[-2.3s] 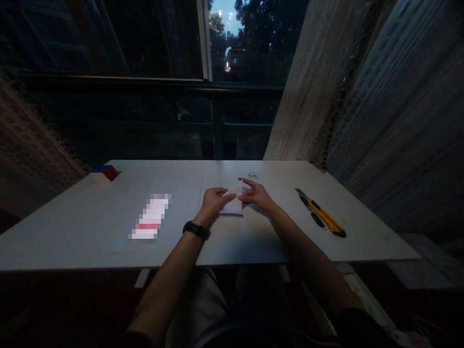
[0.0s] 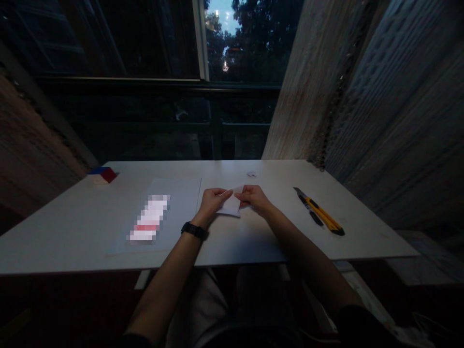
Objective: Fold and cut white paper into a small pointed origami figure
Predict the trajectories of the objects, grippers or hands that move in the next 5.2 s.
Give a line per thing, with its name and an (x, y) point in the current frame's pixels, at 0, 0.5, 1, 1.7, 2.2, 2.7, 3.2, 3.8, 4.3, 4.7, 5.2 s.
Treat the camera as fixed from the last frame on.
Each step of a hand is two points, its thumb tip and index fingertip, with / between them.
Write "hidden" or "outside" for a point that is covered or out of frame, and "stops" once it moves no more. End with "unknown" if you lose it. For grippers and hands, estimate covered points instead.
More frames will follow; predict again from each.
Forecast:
left hand: (234, 192)/(231, 196) (234, 192)/(230, 196) (236, 193)/(232, 198) (236, 194)/(233, 199) (236, 194)/(233, 198) (239, 200)/(234, 200) (239, 200)/(233, 200) (240, 203)/(234, 202) stops
right hand: (235, 196)/(239, 196) (234, 195)/(242, 197) (237, 190)/(242, 195) (237, 191)/(243, 195) (237, 189)/(242, 194) (235, 191)/(241, 195) (235, 192)/(240, 195) (238, 188)/(241, 194) stops

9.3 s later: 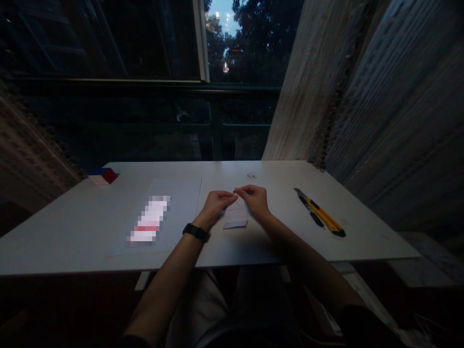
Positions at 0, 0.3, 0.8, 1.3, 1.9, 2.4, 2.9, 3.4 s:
folded white origami paper: (236, 210) (236, 211) (236, 212) (237, 212) (238, 209) (241, 204) (241, 202) (238, 199)
right hand: (236, 190)/(236, 192) (239, 189)/(238, 191) (236, 190)/(237, 193) (237, 189)/(238, 193) (238, 189)/(240, 196) (243, 185)/(245, 192) (245, 183)/(247, 190) (241, 186)/(245, 192)

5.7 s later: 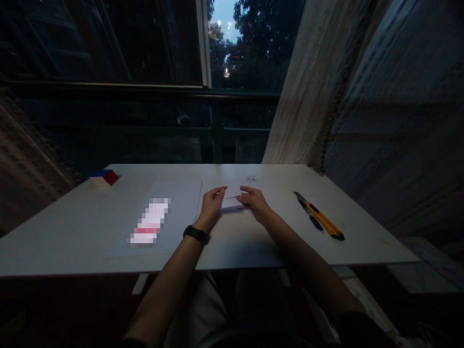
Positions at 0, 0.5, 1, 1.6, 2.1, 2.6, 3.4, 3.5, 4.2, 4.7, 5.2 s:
folded white origami paper: (231, 197) (239, 203) (233, 199) (236, 198) (238, 203) (235, 205) (235, 212) (236, 213) (237, 195) (236, 193) (229, 189)
left hand: (226, 192)/(228, 189) (238, 202)/(240, 193) (229, 191)/(228, 192) (226, 195)/(224, 189) (225, 194)/(228, 192) (227, 188)/(226, 192) (230, 191)/(229, 193) (227, 187)/(229, 194) (233, 198)/(229, 194) (231, 195)/(228, 191) (226, 189)/(223, 191)
right hand: (238, 200)/(235, 189) (237, 195)/(240, 198) (237, 199)/(238, 198) (244, 198)/(239, 190) (244, 200)/(238, 195) (239, 202)/(233, 196) (233, 205)/(238, 209) (233, 206)/(238, 210) (239, 194)/(240, 183) (242, 188)/(243, 193) (236, 200)/(238, 189)

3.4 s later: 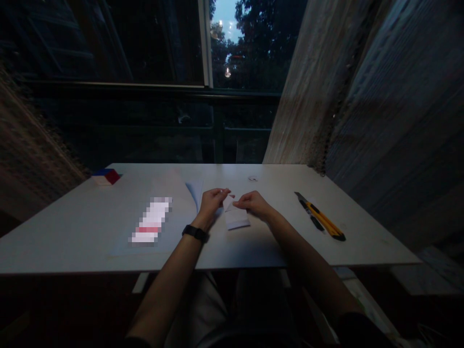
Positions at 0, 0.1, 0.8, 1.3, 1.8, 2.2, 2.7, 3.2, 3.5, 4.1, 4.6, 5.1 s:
folded white origami paper: (236, 212) (236, 213) (238, 195) (237, 193) (230, 189) (227, 188) (226, 186) (226, 186) (225, 187) (227, 186) (235, 194) (241, 209)
left hand: (231, 191)/(230, 193) (227, 187)/(230, 194) (234, 198)/(230, 194) (232, 195)/(228, 191) (227, 189)/(224, 190) (226, 188)/(226, 194) (227, 188)/(224, 195) (228, 190)/(225, 195) (227, 190)/(225, 193) (226, 190)/(221, 190) (227, 191)/(221, 184) (240, 206)/(236, 199)
right hand: (234, 205)/(238, 208) (234, 206)/(239, 209) (240, 193)/(241, 183) (243, 188)/(243, 193) (237, 200)/(239, 189) (240, 196)/(238, 190) (238, 199)/(235, 193) (237, 200)/(235, 194) (236, 200)/(234, 195) (241, 190)/(242, 191) (249, 190)/(248, 185) (242, 191)/(243, 182)

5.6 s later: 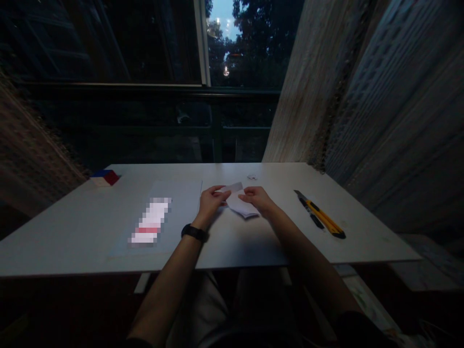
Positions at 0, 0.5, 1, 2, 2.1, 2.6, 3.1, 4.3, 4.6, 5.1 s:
folded white origami paper: (240, 200) (243, 199) (246, 199) (239, 201) (237, 198) (232, 198) (230, 202) (233, 202) (235, 206) (235, 208)
left hand: (231, 193)/(226, 190) (231, 194)/(230, 195) (231, 198)/(231, 192) (225, 189)/(224, 185) (223, 186)/(222, 188) (229, 191)/(223, 189) (227, 191)/(226, 188) (232, 194)/(231, 191) (236, 198)/(236, 197) (236, 201)/(236, 198)
right hand: (238, 196)/(240, 196) (245, 196)/(244, 195) (251, 197)/(245, 189) (245, 199)/(238, 194) (242, 198)/(235, 193) (236, 197)/(232, 189) (233, 198)/(232, 200) (235, 193)/(243, 178) (240, 191)/(244, 192) (240, 194)/(246, 199)

